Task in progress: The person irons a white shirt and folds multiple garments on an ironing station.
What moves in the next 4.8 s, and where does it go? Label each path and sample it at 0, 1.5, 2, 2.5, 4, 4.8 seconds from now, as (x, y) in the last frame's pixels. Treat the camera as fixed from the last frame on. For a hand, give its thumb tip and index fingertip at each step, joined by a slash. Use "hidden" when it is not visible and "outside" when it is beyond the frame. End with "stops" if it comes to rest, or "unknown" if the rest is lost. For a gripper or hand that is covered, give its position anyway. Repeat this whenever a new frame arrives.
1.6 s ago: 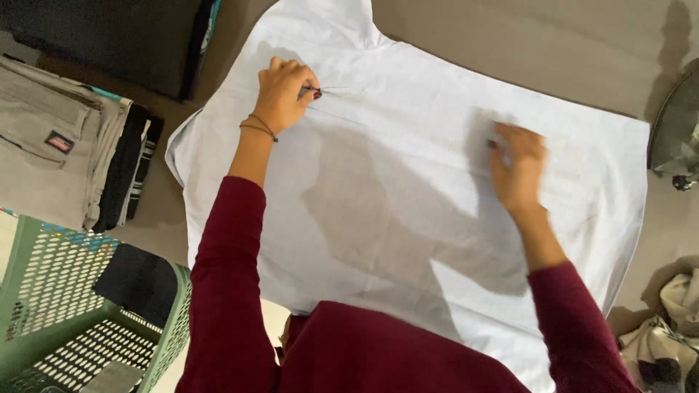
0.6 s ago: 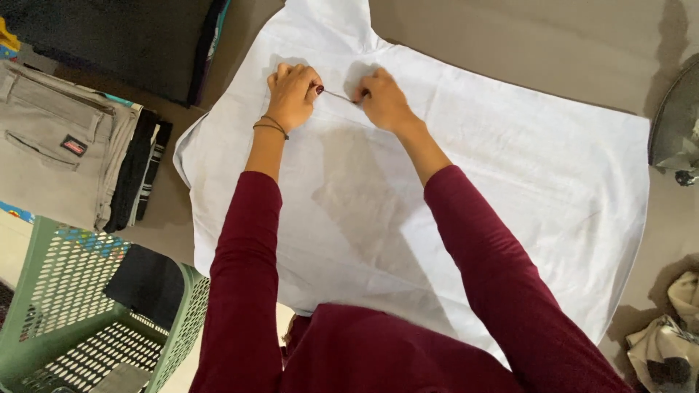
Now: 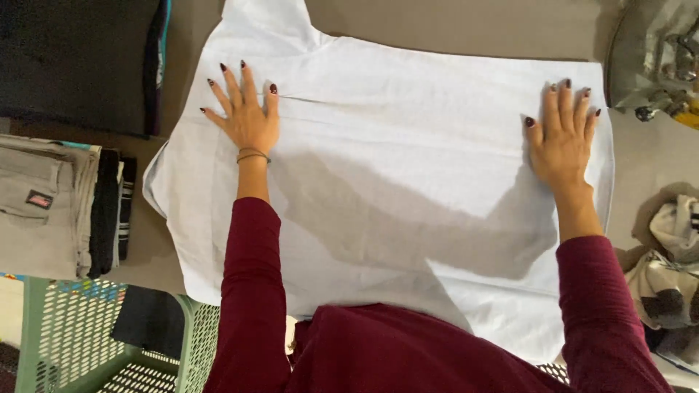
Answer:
iron with orange handle and yellow cord: (653, 60) (653, 60) (526, 121) (452, 112) (306, 220) (146, 208)
left hand: (270, 87)/(244, 65) (469, 315)/(484, 310) (190, 219)/(180, 209) (173, 263)/(178, 267) (112, 166)/(110, 160) outside

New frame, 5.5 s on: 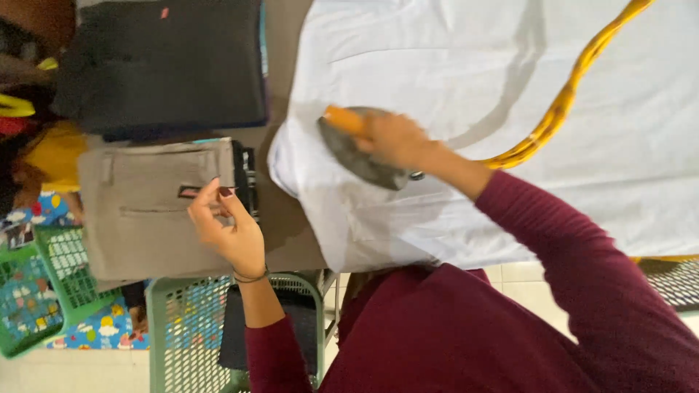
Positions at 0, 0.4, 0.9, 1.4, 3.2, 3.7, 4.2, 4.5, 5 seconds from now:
white short-sleeved shirt: (502, 126) (502, 126) (489, 133) (476, 140) (456, 124) (473, 137) (469, 135) (488, 141) (491, 202)
iron with orange handle and yellow cord: (366, 145) (656, 101) outside (378, 307) (334, 356) (482, 283) (676, 187) outside (505, 381)
left hand: (224, 192)/(217, 183) (308, 240)/(305, 243) (326, 267)/(326, 269) (378, 312)/(376, 302) (388, 328)/(391, 333) (385, 317)/(390, 323) (382, 302)/(380, 305) (378, 308)/(373, 309) (406, 366)/(405, 379)
right hand: (360, 140)/(375, 125) (573, 70)/(581, 74) (684, 107)/(694, 125) (356, 201)/(373, 205) (347, 228)/(356, 210) unknown

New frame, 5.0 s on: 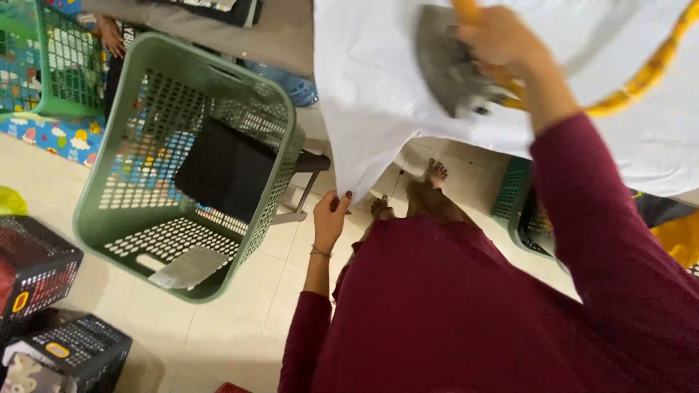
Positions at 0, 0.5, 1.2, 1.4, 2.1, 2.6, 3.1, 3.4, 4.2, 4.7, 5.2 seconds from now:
white short-sleeved shirt: (502, 44) (526, 51) outside outside outside outside outside outside (485, 58) (531, 72) (521, 24)
iron with orange handle and yellow cord: (453, 57) (403, 70) (640, 28) outside (359, 13) outside outside outside (499, 76) (445, 75) outside
left hand: (348, 194)/(342, 209) (328, 187)/(327, 184) (353, 118)/(349, 112) (345, 136)/(347, 147) (334, 152)/(340, 163) (336, 149)/(343, 165) (347, 146)/(345, 161) (350, 143)/(351, 155) (354, 183)/(350, 190) (354, 197)/(357, 200) (359, 185)/(357, 190)
right hand: (463, 33)/(474, 46) (401, 51)/(421, 49) (672, 4)/(675, 32) outside (353, 4)/outside outside outside outside (514, 51)/(518, 70) (450, 51)/(464, 49) outside

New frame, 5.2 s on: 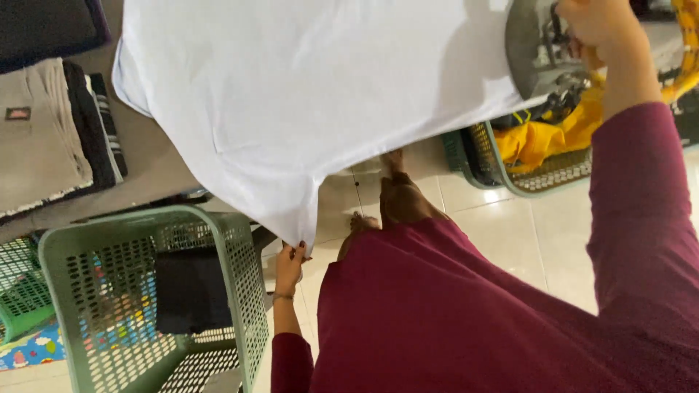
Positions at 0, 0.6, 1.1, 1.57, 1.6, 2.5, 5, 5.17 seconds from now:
white short-sleeved shirt: (322, 55) (337, 45) (330, 63) (336, 57) (336, 57) (357, 66) outside outside
iron with orange handle and yellow cord: (544, 49) outside outside outside stops
left hand: (303, 243)/(305, 245) (303, 230)/(303, 231) (303, 235)/(305, 244) (305, 236)/(305, 247) (304, 237)/(304, 247) (277, 289)/(282, 272) outside outside
right hand: (503, 12)/(511, 23) outside outside unknown

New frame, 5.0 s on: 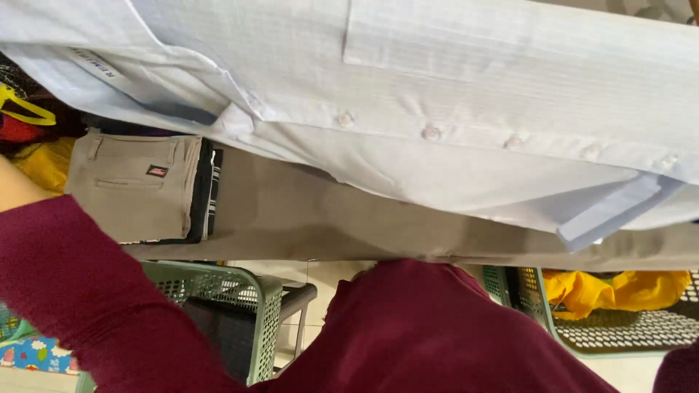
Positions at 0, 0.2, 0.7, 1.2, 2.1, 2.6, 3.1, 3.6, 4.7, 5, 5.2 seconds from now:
white short-sleeved shirt: (415, 98) (426, 93) (440, 65) (456, 33) (446, 143) (430, 142) (418, 137) (416, 138) (424, 143) (429, 144) (431, 145)
left hand: (79, 35)/(60, 13) (83, 54)/(63, 31) unknown

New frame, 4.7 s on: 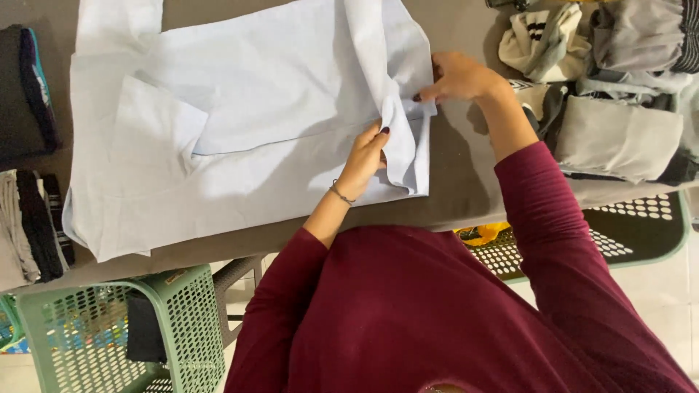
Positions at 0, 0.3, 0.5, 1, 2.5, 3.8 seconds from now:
left hand: (387, 132)/(398, 121) (369, 139)/(376, 125) (360, 145)/(368, 129) (395, 58)/(403, 50) (212, 215)/(177, 196) (235, 193)/(216, 164)
right hand: (420, 100)/(423, 85) (426, 80)/(425, 78) (441, 100)/(444, 103) (467, 142)/(473, 127) (307, 174)/(322, 140) (376, 150)/(385, 118)

